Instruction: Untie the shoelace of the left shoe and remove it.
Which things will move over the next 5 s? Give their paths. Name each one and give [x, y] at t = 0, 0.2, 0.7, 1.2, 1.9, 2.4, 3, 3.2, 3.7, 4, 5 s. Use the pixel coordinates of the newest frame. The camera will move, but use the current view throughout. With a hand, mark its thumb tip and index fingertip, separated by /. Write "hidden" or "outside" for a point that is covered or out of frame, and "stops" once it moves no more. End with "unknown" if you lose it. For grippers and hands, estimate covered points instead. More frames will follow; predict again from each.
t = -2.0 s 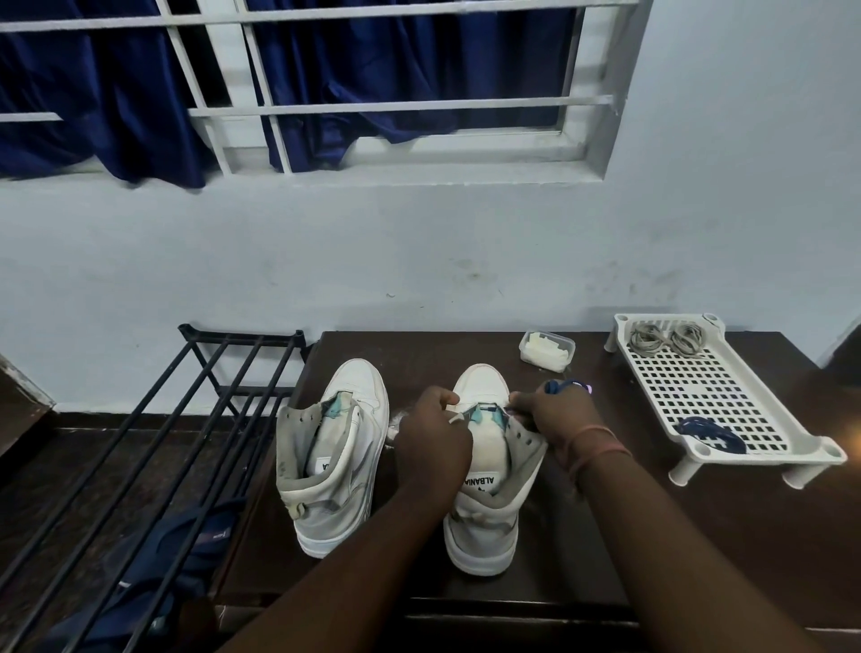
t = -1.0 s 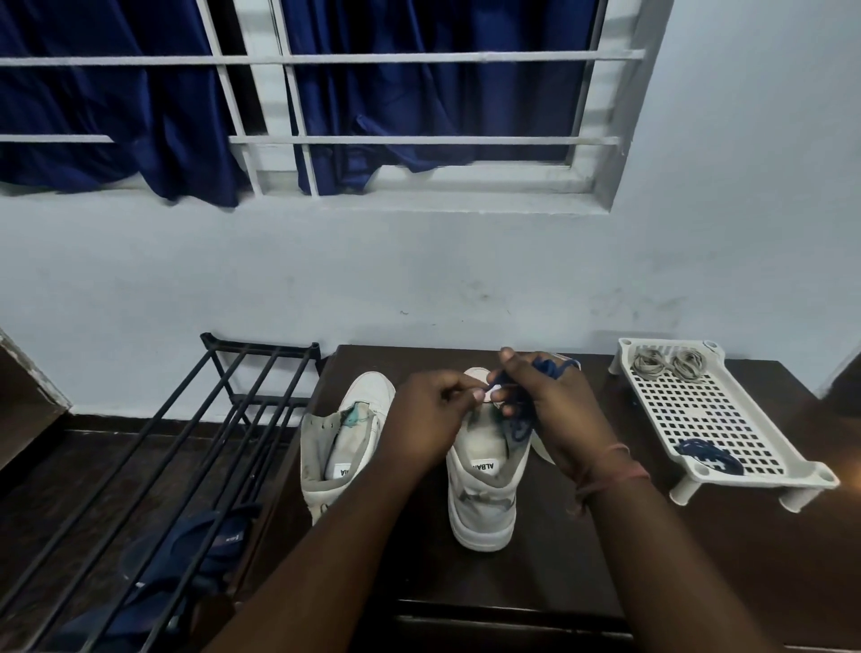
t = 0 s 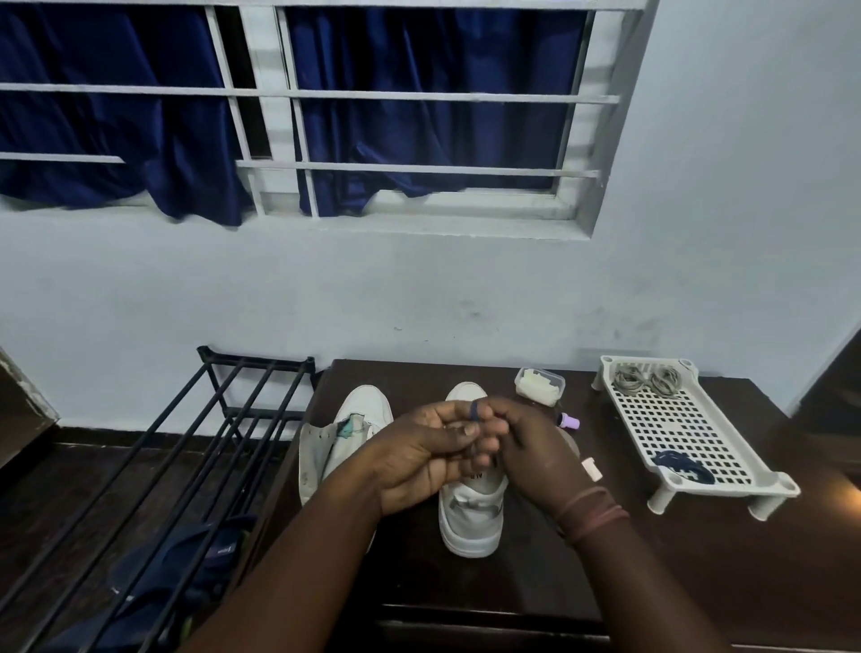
navy blue shoelace: [476, 411] [443, 371] [473, 428] [441, 398] [451, 391] [481, 417] [453, 390] [491, 423] [456, 397] [494, 420] [461, 398]
left hand: [483, 433]/[494, 417] [459, 387]/[464, 363] [466, 422]/[498, 414] [440, 392]/[454, 372] [446, 381]/[467, 365] [470, 414]/[493, 426] [450, 399]/[466, 393] [480, 430]/[496, 436] [447, 392]/[466, 383] [497, 415]/[513, 428] [456, 384]/[474, 372]
right hand: [492, 427]/[470, 430] [468, 439]/[465, 450] [500, 402]/[492, 403] [459, 436]/[464, 452] [472, 420]/[470, 432] [498, 396]/[497, 402] [473, 411]/[473, 421] [507, 385]/[499, 391] [473, 417]/[471, 428] [521, 391]/[508, 393] [478, 428]/[485, 444]

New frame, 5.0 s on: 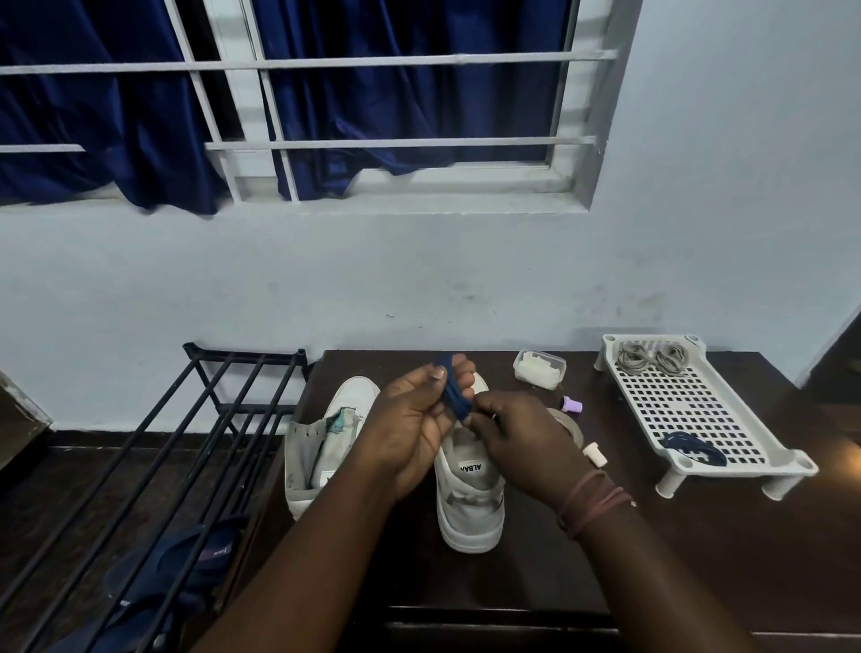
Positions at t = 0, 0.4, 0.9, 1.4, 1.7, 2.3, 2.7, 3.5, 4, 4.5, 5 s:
navy blue shoelace: [453, 388] [451, 379] [449, 383] [458, 376] [469, 383] [466, 379] [459, 374] [479, 384] [480, 377] [478, 375] [497, 390]
left hand: [447, 374]/[466, 360] [452, 392]/[467, 370] [452, 396]/[465, 373] [445, 364]/[480, 380] [458, 357]/[491, 380] [448, 360]/[479, 378] [448, 348]/[475, 381] [471, 392]/[496, 392] [487, 398]/[504, 408] [489, 402]/[502, 412] [488, 387]/[456, 361]
right hand: [473, 419]/[481, 437] [470, 403]/[462, 410] [470, 395]/[461, 381] [464, 395]/[470, 365] [474, 403]/[466, 393] [485, 401]/[483, 372] [469, 396]/[457, 388] [488, 393]/[493, 384] [491, 399]/[493, 401] [494, 397]/[495, 402] [515, 390]/[517, 390]

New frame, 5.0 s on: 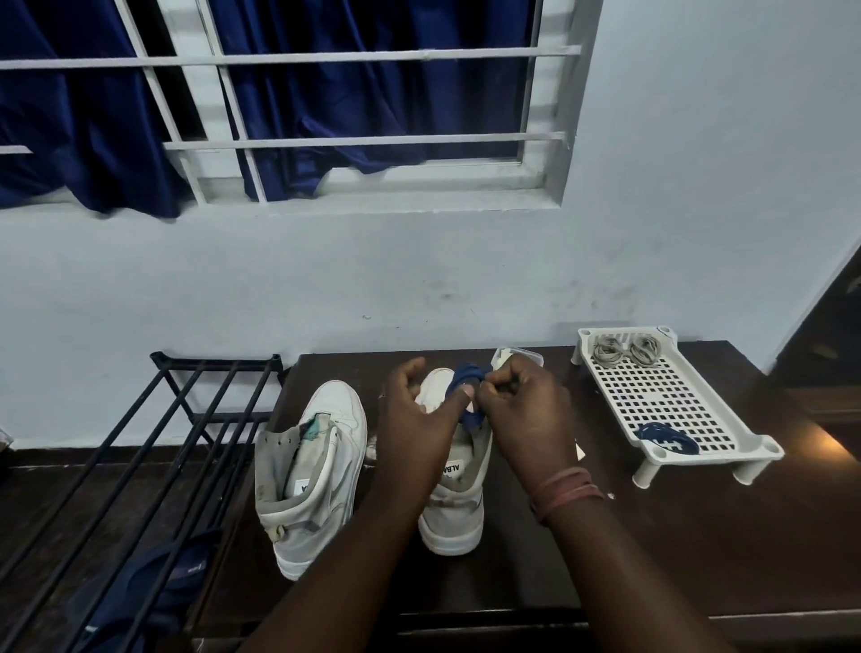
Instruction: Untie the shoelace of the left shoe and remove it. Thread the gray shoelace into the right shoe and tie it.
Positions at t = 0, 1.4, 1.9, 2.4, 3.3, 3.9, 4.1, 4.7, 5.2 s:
white high-top sneaker: [456, 469] [456, 469] [456, 469] [456, 469] [449, 461] [431, 441] [425, 443] [427, 430] [441, 477]
white high-top sneaker: [312, 477] [312, 477] [312, 477] [312, 477] [312, 477] [319, 450] [322, 448] [309, 415] [298, 421]
navy blue shoelace: [468, 390] [718, 412] [701, 436] [673, 439] [723, 437] stops
left hand: [462, 387]/[429, 361] [728, 406]/[721, 403] [710, 426]/[702, 433] [668, 397]/[674, 408] [427, 419]/[426, 432] [345, 441]/[322, 418] [329, 450]/[320, 448] [321, 405]/[309, 406] [482, 336]/[488, 341]
right hand: [489, 388]/[491, 389] [767, 409]/[760, 403] [736, 426]/[732, 419] [713, 405]/[708, 404] [481, 430]/[482, 430] [457, 418]/[476, 413] [454, 418]/[467, 413] [467, 413]/[471, 401] [536, 341]/[537, 348]

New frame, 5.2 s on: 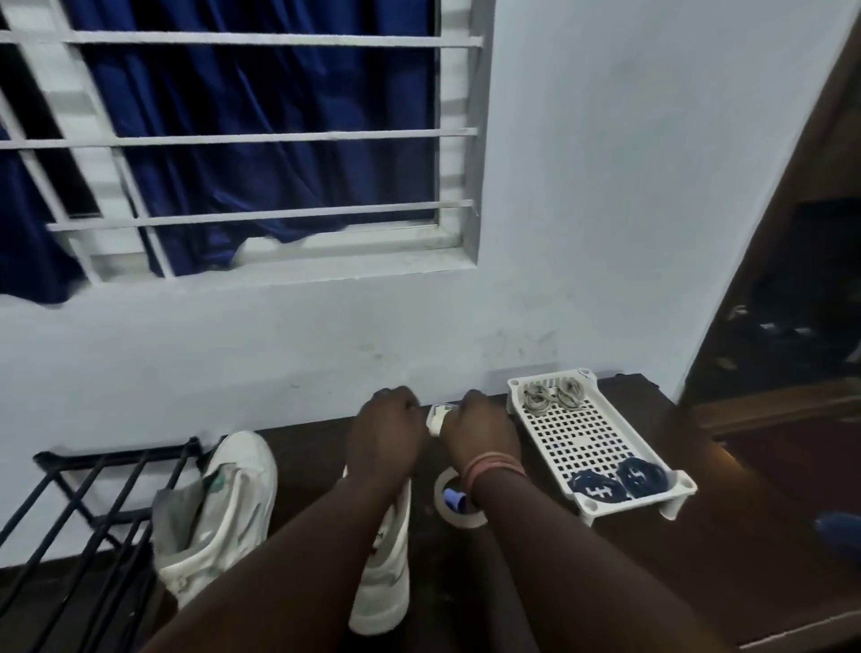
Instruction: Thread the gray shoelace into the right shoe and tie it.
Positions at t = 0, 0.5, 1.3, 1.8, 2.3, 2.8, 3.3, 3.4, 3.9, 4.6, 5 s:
white high-top sneaker: [389, 545] [389, 545] [389, 545] [389, 545] [389, 545] [389, 545] [389, 545] [389, 545] [389, 545] [372, 575] [395, 582]
gray shoelace: [537, 397] [541, 393] [514, 377] [407, 415] [378, 482] [355, 482] [290, 494] [287, 496] [297, 543] [308, 587] [321, 604]
left hand: [407, 408]/[414, 411] [537, 403]/[538, 407] [516, 367]/[494, 377] [401, 422]/[409, 420] [369, 496]/[376, 483] [337, 482]/[333, 475] [265, 480]/[268, 471] [240, 484]/[255, 465] [293, 458]/[307, 455] [323, 477]/[342, 473] [353, 528]/[361, 531]
right hand: [459, 409]/[463, 414] [551, 387]/[556, 400] [518, 371]/[526, 402] [402, 432]/[421, 425] [382, 493]/[384, 501] [364, 480]/[376, 476] [436, 404]/[431, 396] [422, 413]/[411, 394] [374, 474]/[371, 472] [364, 521]/[385, 496] [410, 526]/[398, 528]

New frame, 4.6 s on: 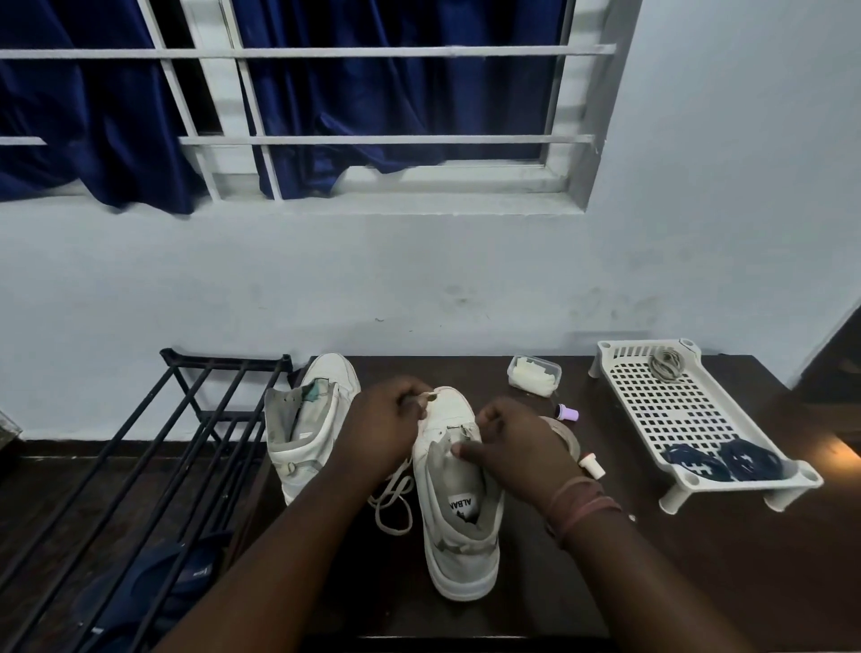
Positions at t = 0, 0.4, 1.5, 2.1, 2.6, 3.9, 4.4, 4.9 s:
white high-top sneaker: [457, 497] [475, 509] [479, 511] [482, 513] [477, 510] stops
gray shoelace: [394, 495] [401, 514] [453, 437] [385, 461] [381, 460] [451, 446] [488, 419] [452, 444]
left hand: [418, 399]/[436, 398] [439, 453]/[446, 456] [449, 436]/[451, 426] [456, 459]/[438, 441] [447, 457]/[447, 456] [447, 453]/[444, 465] [448, 449]/[442, 443] [455, 447]/[446, 456]
right hand: [456, 446]/[477, 427] [496, 460]/[482, 460] [479, 437]/[469, 443] [480, 428]/[475, 425] [477, 444]/[469, 446] [460, 447]/[461, 452] [597, 361]/[581, 361] [467, 445]/[469, 439]

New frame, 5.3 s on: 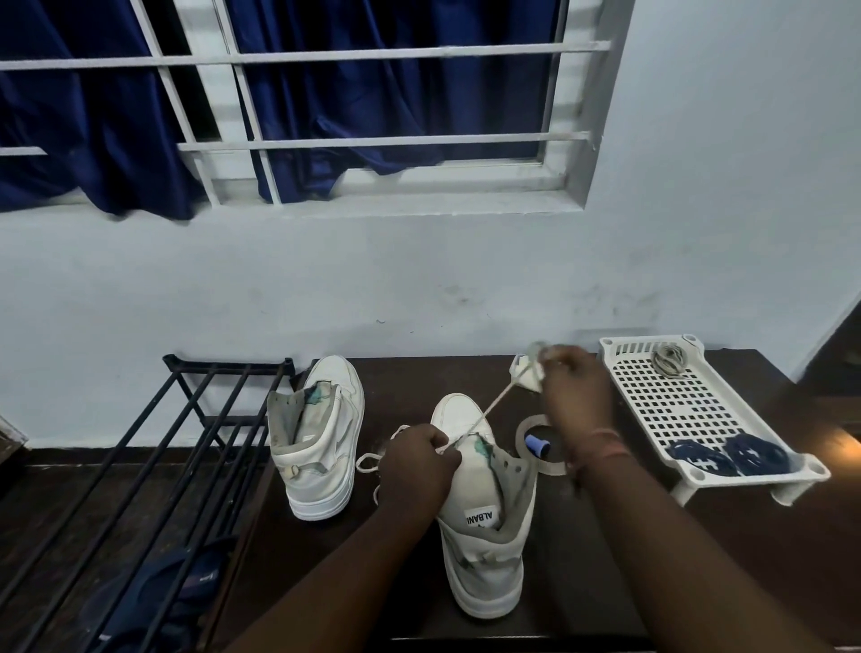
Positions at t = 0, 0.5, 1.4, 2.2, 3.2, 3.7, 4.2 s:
gray shoelace: [483, 415] [463, 436] [441, 425] [453, 403] [461, 403] [372, 470] [370, 483]
left hand: [452, 448]/[448, 443] [453, 448]/[449, 448] [351, 296]/[361, 282] [430, 354]/[443, 349] [453, 400]/[454, 368] [461, 411]/[467, 420] [469, 442]/[473, 444]
right hand: [546, 356]/[535, 361] [484, 432]/[476, 419] [530, 379]/[530, 404] [501, 356]/[492, 362] [494, 401]/[487, 406] [482, 433]/[491, 420] [503, 435]/[513, 448]

